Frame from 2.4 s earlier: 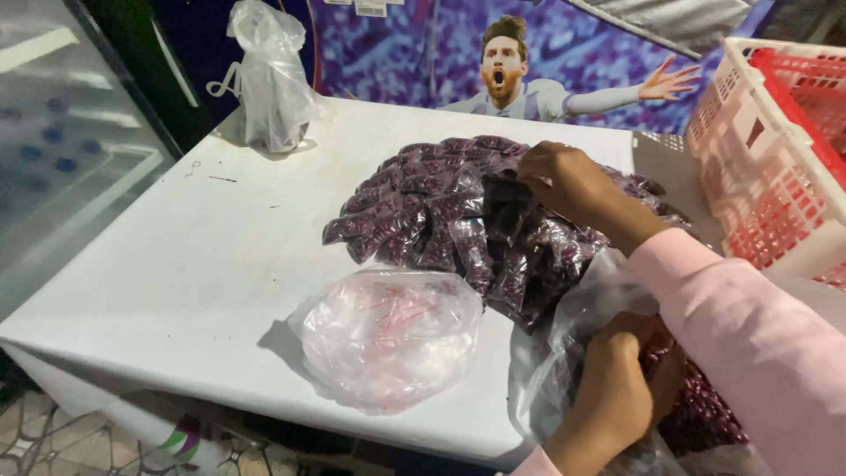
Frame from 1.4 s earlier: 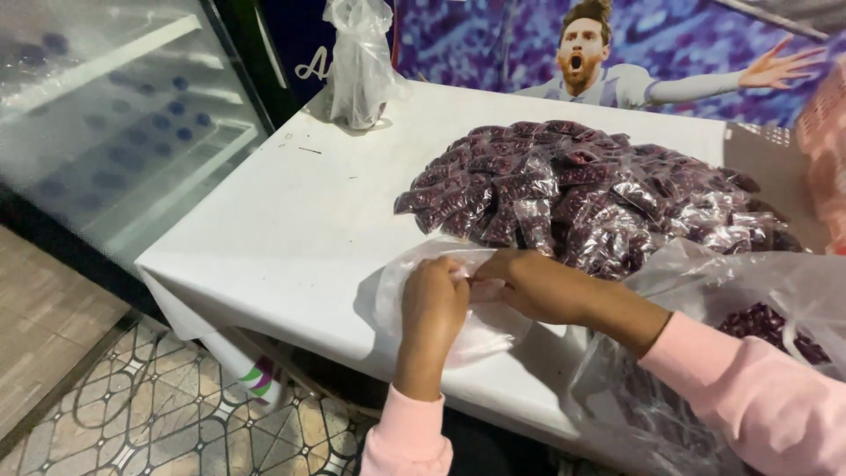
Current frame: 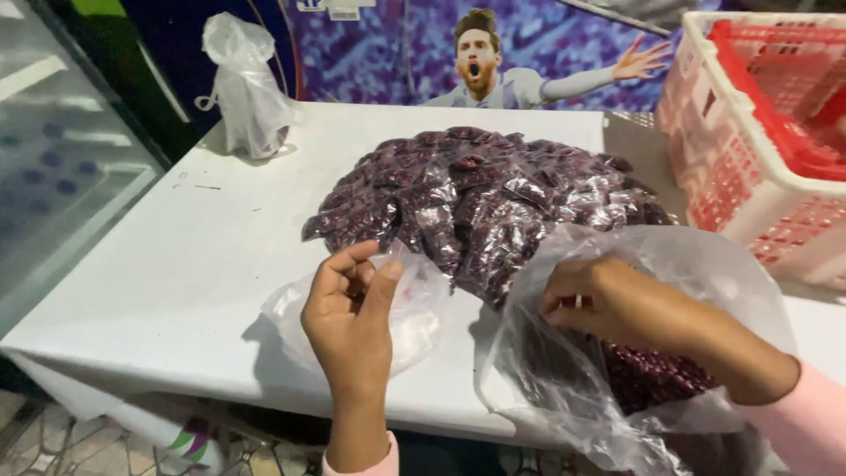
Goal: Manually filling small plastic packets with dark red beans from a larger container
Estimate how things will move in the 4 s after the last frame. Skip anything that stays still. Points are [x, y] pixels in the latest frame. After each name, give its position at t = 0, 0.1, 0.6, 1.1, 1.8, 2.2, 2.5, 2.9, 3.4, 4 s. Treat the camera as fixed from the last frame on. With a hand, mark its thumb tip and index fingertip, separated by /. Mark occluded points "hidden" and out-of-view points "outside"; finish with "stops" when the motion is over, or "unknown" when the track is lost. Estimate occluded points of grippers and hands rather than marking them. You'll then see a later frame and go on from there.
small clear bean packet: [394, 264] [423, 266] [659, 301] [676, 313] [670, 330] [666, 335] [656, 339] [660, 341] [649, 315] [661, 298]
left hand: [394, 267]/[374, 251] [416, 266]/[398, 244] [638, 305]/[629, 283] [676, 326]/[670, 315] [670, 338]/[671, 350] [692, 360]/[682, 319] [674, 384]/[682, 305] [681, 382]/[684, 309] [680, 342]/[666, 283] [695, 318]/[658, 261]
right hand: [550, 320]/[539, 316] [556, 337]/[542, 328] [633, 314]/[610, 300] [682, 329]/[682, 322] [674, 331]/[676, 345] [680, 335]/[685, 344] [681, 343]/[683, 347] [690, 341]/[688, 345] [688, 333]/[674, 342] [640, 378]/[622, 368]

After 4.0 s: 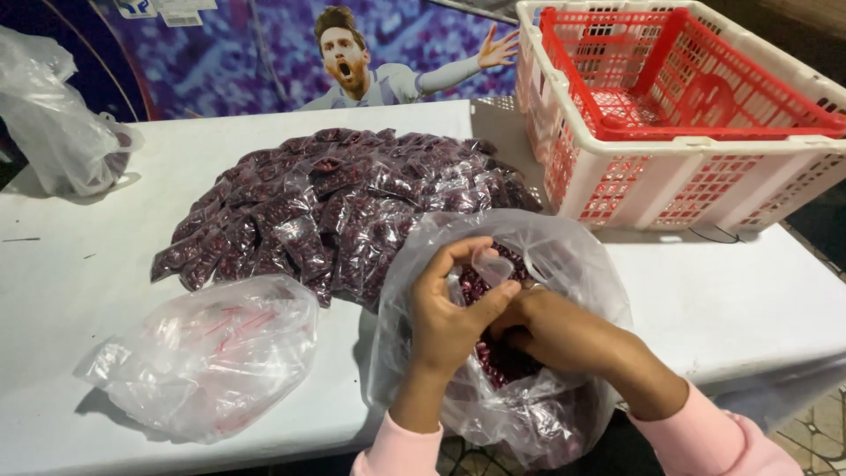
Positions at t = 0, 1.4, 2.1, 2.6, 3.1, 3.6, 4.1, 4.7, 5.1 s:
left hand: [519, 283]/[485, 236] [516, 288]/[499, 261] [529, 281]/[503, 266] [534, 284]/[500, 276] [534, 283]/[501, 267] [513, 292]/[498, 263] [516, 281]/[492, 258] [516, 282]/[497, 261] [519, 278]/[494, 266]
right hand: [505, 344]/[492, 338] [515, 266]/[513, 257] [512, 251]/[503, 249] [511, 251]/[500, 253] [510, 255]/[517, 256] [513, 261]/[517, 272] [502, 335]/[492, 305] [509, 263]/[501, 256] [505, 250]/[489, 251]

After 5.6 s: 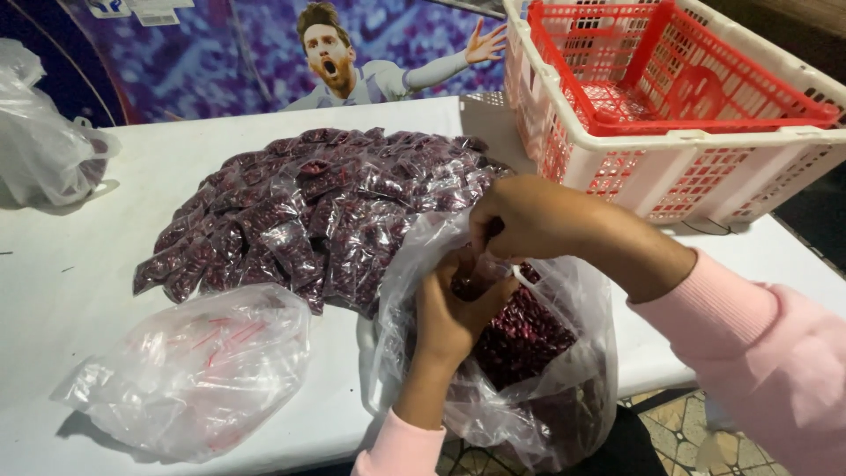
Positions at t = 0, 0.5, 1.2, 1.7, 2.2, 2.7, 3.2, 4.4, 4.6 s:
left hand: [526, 276]/[495, 268] [509, 283]/[489, 262] [509, 283]/[491, 263] [521, 279]/[491, 269] [525, 276]/[493, 267] [519, 280]/[492, 260] stops
right hand: [488, 250]/[471, 250] [512, 249]/[504, 259] [514, 263]/[505, 258] [494, 251]/[478, 250] [495, 250]/[477, 254] [501, 254]/[486, 271] [512, 247]/[493, 261] [506, 271]/[478, 289] [516, 248]/[494, 262]

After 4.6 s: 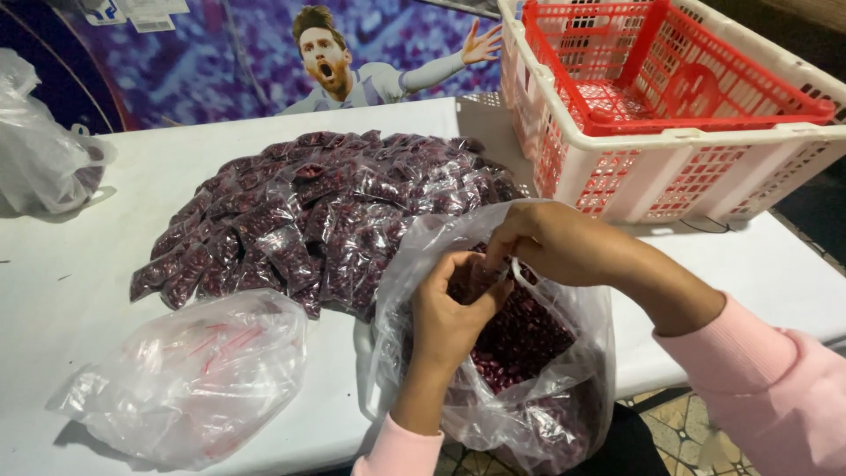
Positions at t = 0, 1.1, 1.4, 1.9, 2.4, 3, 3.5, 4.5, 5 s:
small clear bean packet: [478, 278] [480, 278] [477, 277] [486, 269] [485, 268] [483, 279] [450, 260] [316, 209] [277, 209]
left hand: [509, 285]/[489, 263] [502, 287]/[482, 259] [499, 290]/[481, 256] [498, 280]/[500, 266] [515, 300]/[503, 281] [501, 272]/[496, 271] [515, 292]/[500, 263] [453, 263]/[460, 262] [403, 255]/[416, 240]
right hand: [510, 251]/[489, 265] [502, 263]/[491, 260] [488, 275]/[484, 271] [503, 250]/[492, 252] [503, 239]/[503, 238] [497, 233]/[499, 236] [462, 220]/[465, 221] [313, 184]/[315, 175] [287, 190]/[277, 180]

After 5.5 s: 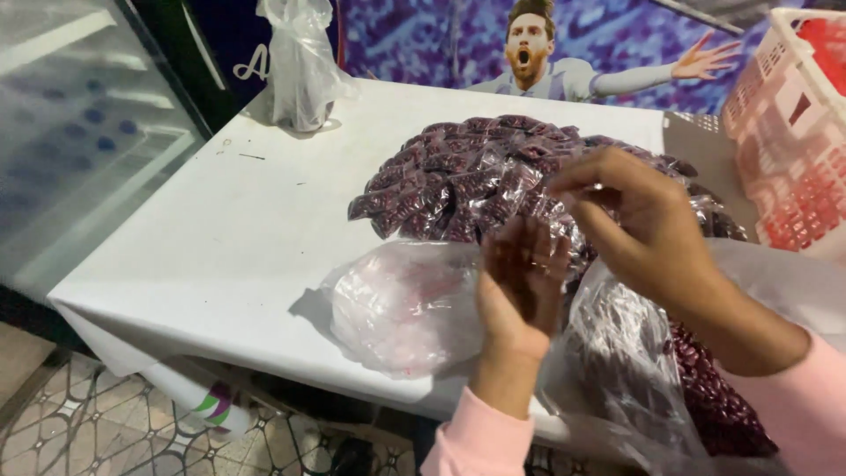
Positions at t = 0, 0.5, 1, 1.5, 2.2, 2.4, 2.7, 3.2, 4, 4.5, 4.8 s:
small clear bean packet: hidden hidden hidden [415, 291] [413, 281] [442, 285] [587, 334] [759, 379] [748, 395] [749, 411] [722, 389]
left hand: [491, 238]/[517, 227] [405, 308]/[407, 283] [416, 306]/[411, 296] [412, 292]/[421, 289] [407, 287]/[409, 280] [430, 300]/[428, 295] [590, 341]/[583, 350] [775, 403]/[770, 388] [775, 453]/[788, 389] [735, 446]/[795, 393] [764, 440]/[787, 366]
right hand: [570, 199]/[546, 195] [478, 387]/[461, 337] [451, 392]/[450, 342] [451, 393]/[444, 341] [446, 382]/[443, 330] [475, 364]/[465, 325] [599, 363]/[588, 349] [750, 385]/[742, 392] [760, 405]/[765, 409] [751, 415]/[761, 428] [740, 367]/[710, 354]

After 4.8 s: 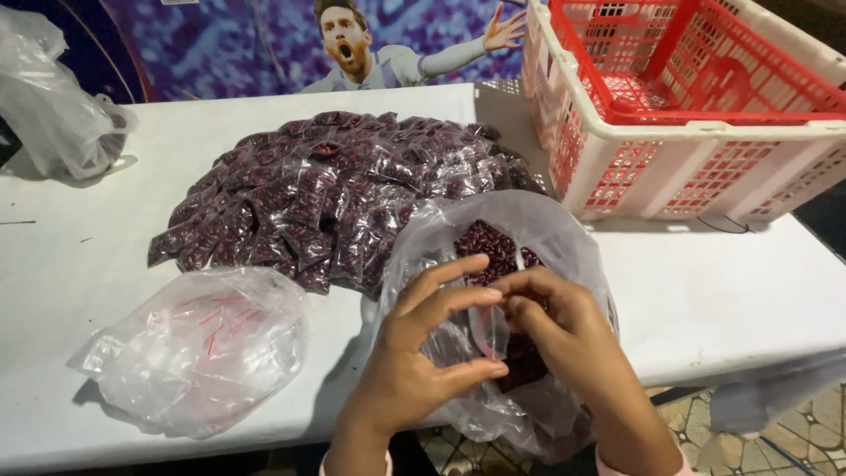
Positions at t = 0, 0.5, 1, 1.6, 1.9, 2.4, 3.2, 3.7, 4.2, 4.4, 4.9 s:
small clear bean packet: [488, 331] [469, 303] [505, 295] [498, 278] [498, 278] [497, 275] [507, 282] [500, 282] [491, 281] [487, 277] [496, 261]
left hand: [506, 367]/[499, 300] [492, 337]/[467, 270] [527, 323]/[510, 267] [523, 300]/[502, 251] [521, 299]/[503, 252] [508, 295]/[501, 255] [516, 306]/[508, 251] [522, 297]/[500, 257] [522, 293]/[491, 257] [519, 287]/[490, 257] [534, 272]/[501, 255]
right hand: [514, 304]/[492, 300] [499, 315]/[489, 302] [536, 263]/[522, 265] [518, 282]/[509, 274] [494, 274]/[495, 286] [526, 265]/[520, 267] [517, 281]/[516, 271] [533, 256]/[514, 263] [523, 317]/[515, 308] [516, 299]/[510, 284] [508, 240]/[500, 230]

